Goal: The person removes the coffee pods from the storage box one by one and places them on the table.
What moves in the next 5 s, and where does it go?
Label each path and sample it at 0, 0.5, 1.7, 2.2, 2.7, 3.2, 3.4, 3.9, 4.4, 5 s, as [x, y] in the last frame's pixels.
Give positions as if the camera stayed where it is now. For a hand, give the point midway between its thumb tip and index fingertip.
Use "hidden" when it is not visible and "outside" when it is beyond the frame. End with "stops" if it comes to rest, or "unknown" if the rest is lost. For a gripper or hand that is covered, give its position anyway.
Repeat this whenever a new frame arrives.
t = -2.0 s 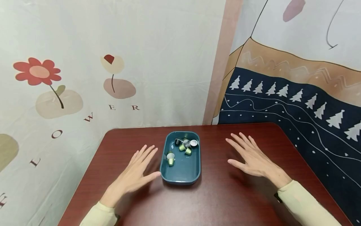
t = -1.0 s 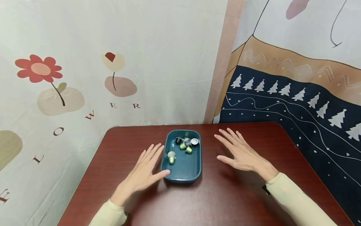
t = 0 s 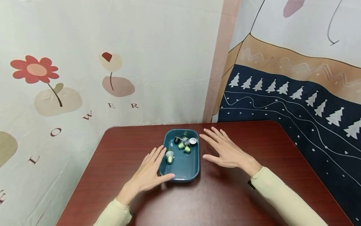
right hand: [197, 146] [191, 147] [181, 146] [179, 149] [179, 151] [180, 152] [181, 153] [180, 154] [178, 152] [179, 147]

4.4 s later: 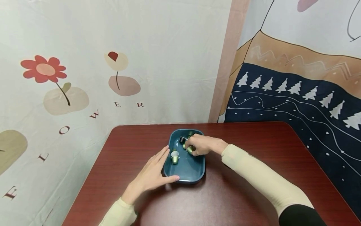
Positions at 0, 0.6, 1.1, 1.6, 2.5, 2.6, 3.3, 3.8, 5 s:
green coffee pod: [190, 149] [191, 146] [196, 143] [206, 141] [225, 142] [226, 143] [226, 145] [222, 144] [220, 143]
right hand: [183, 152] [184, 148] [189, 145] [199, 143] [218, 144] [218, 144] [219, 147] [215, 146] [212, 143]

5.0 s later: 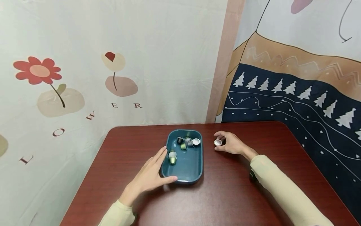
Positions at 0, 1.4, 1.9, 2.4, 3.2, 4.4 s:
right hand: [210, 143] [214, 140] [214, 138] [214, 134] [204, 134] [184, 140]

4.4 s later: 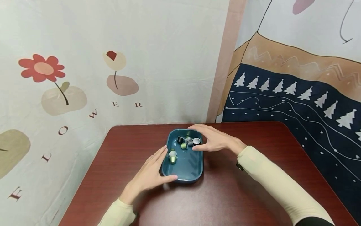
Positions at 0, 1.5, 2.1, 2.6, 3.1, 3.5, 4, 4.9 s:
right hand: [185, 139] [180, 144] [178, 147] [177, 149] [178, 152] [178, 155] [178, 156] [178, 149]

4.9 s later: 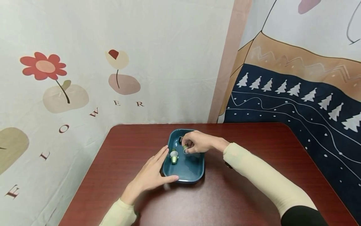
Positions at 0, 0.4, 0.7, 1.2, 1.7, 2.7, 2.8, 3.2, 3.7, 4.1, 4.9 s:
green coffee pod: [186, 149] [189, 148] [192, 146] [200, 144] [207, 142] [230, 140] [232, 140] [239, 139] [244, 140] [245, 140] [240, 143]
right hand: [179, 150] [181, 148] [185, 146] [192, 144] [200, 142] [222, 140] [224, 140] [231, 141] [236, 142] [239, 142] [233, 144]

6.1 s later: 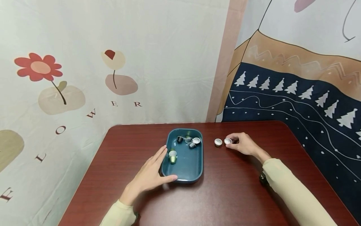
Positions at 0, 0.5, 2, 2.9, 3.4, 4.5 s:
right hand: [221, 143] [221, 143] [224, 141] [224, 136] [216, 137] [190, 143]

